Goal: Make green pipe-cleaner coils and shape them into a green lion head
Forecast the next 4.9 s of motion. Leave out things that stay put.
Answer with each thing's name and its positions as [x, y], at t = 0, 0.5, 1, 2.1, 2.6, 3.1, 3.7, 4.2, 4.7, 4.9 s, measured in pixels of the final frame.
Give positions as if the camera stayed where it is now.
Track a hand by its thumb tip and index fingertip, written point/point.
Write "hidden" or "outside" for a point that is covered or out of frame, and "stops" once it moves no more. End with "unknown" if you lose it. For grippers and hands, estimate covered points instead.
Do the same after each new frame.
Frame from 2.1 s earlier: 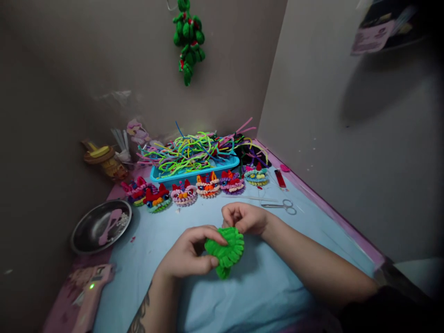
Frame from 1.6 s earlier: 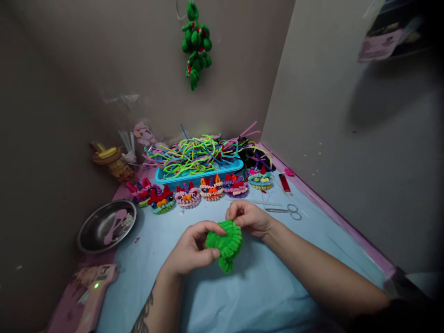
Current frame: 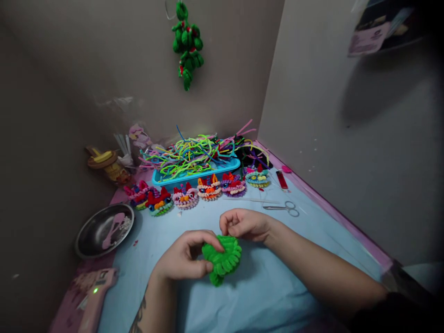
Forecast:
green pipe-cleaner lion head: [223, 257] [223, 258] [222, 256] [197, 211] [203, 212] [203, 211] [202, 213] stops
left hand: [214, 270]/[222, 254] [214, 269]/[220, 251] [211, 266]/[217, 247] [201, 211]/[186, 202] [204, 214]/[194, 207] [209, 215]/[194, 210] [205, 213]/[192, 211] [196, 211]/[188, 212] [200, 211]/[188, 214] [202, 212]/[187, 214]
right hand: [231, 235]/[224, 233] [234, 240]/[225, 226] [226, 228]/[222, 228] [219, 215]/[214, 209] [215, 208]/[210, 210] [213, 209]/[206, 209] [211, 212]/[202, 212] [216, 207]/[211, 206] stops

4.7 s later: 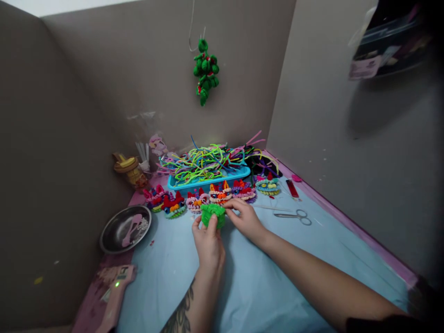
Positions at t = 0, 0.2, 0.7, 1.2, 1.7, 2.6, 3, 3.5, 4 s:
green pipe-cleaner lion head: [213, 216] [213, 216] [212, 216] [214, 217] [221, 219] [223, 220] [224, 219] [226, 219] [221, 217]
left hand: [215, 213]/[202, 216] [217, 214]/[202, 216] [220, 216]/[205, 214] [217, 216]/[203, 214] [226, 218]/[209, 213] [222, 216]/[212, 210] [224, 216]/[212, 210] [229, 220]/[213, 208] [221, 216]/[210, 208]
right hand: [228, 209]/[222, 209] [230, 210]/[222, 207] [226, 215]/[217, 212] [231, 212]/[219, 208] [233, 214]/[219, 211] [231, 228]/[219, 203] [233, 222]/[221, 202] [238, 228]/[224, 198] [239, 222]/[226, 196]

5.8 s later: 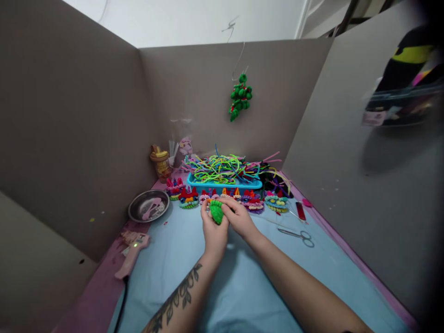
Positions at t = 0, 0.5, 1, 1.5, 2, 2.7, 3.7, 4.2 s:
green pipe-cleaner lion head: [216, 212] [223, 216] [238, 227] [242, 232] [245, 238] [244, 243] [245, 243] [220, 217]
left hand: [226, 211]/[207, 200] [232, 218]/[214, 203] [240, 239]/[232, 217] [242, 245]/[236, 229] [242, 253]/[241, 240] [236, 257]/[244, 250] [236, 257]/[241, 250] [226, 221]/[212, 214]
right hand: [222, 206]/[214, 202] [227, 209]/[220, 204] [237, 212]/[235, 215] [242, 215]/[237, 221] [245, 226]/[235, 225] [242, 230]/[238, 234] [244, 229]/[242, 237] [238, 203]/[231, 204]

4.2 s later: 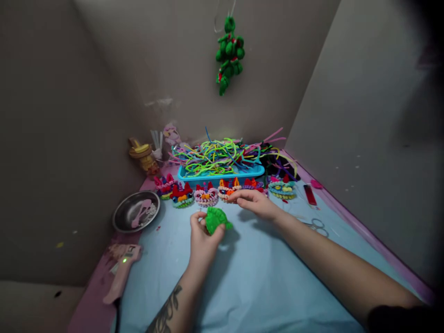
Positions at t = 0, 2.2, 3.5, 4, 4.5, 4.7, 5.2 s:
green pipe-cleaner lion head: [216, 220] [38, 332] [191, 221] stops
pink hot glue gun: [124, 263] [138, 268] [240, 220] [232, 230] stops
left hand: [224, 225]/[207, 217] outside [188, 222]/[176, 215] stops
right hand: [236, 201]/[228, 202] [118, 319]/[117, 311] [227, 238]/[220, 232] [215, 242]/[209, 233] [213, 242]/[204, 223] [212, 242]/[202, 224] [212, 244]/[203, 229]

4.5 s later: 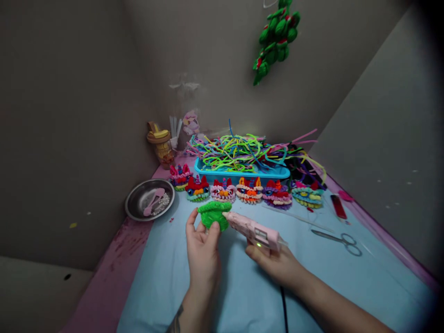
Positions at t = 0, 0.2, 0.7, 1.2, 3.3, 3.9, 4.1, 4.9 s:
green pipe-cleaner lion head: [214, 216] [214, 216] [212, 215] [211, 215] [222, 222] [218, 221] [203, 219] [133, 263]
pink hot glue gun: [257, 233] [257, 233] [256, 234] [267, 236] [267, 229] [264, 231] [274, 216] [187, 239]
left hand: [216, 220]/[198, 210] [216, 220]/[198, 210] [214, 220]/[196, 210] [213, 221]/[195, 210] [226, 224]/[200, 212] [217, 221]/[197, 211] [199, 218]/[184, 213] [114, 276]/[104, 262]
right hand: [243, 245]/[230, 221] [243, 246]/[229, 223] [243, 248]/[229, 228] [252, 251]/[238, 221] [257, 247]/[245, 209] [260, 251]/[244, 214] [264, 229]/[249, 216] unknown

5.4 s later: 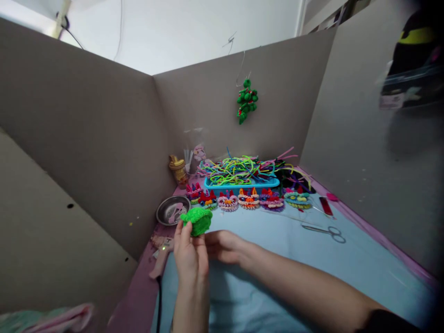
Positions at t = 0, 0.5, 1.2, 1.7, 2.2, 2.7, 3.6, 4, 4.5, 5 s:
green pipe-cleaner lion head: [197, 220] [244, 204] [247, 209] [248, 208] [247, 209] [246, 208] [246, 209] [244, 210] [238, 207] [231, 205]
left hand: [190, 220]/[184, 217] [246, 201]/[233, 197] [250, 210]/[237, 201] [251, 209]/[237, 201] [252, 210]/[237, 201] [252, 209]/[237, 201] [251, 210]/[237, 202] [245, 205]/[233, 201] [231, 202]/[229, 199] [224, 200]/[223, 198]
right hand: [207, 226]/[203, 225] [255, 205]/[250, 196] [257, 216]/[249, 208] [255, 214]/[251, 208] [255, 214]/[252, 210] [254, 213]/[250, 210] [257, 210]/[250, 209] [259, 206]/[252, 202] [258, 206]/[253, 203] [252, 201]/[248, 200]

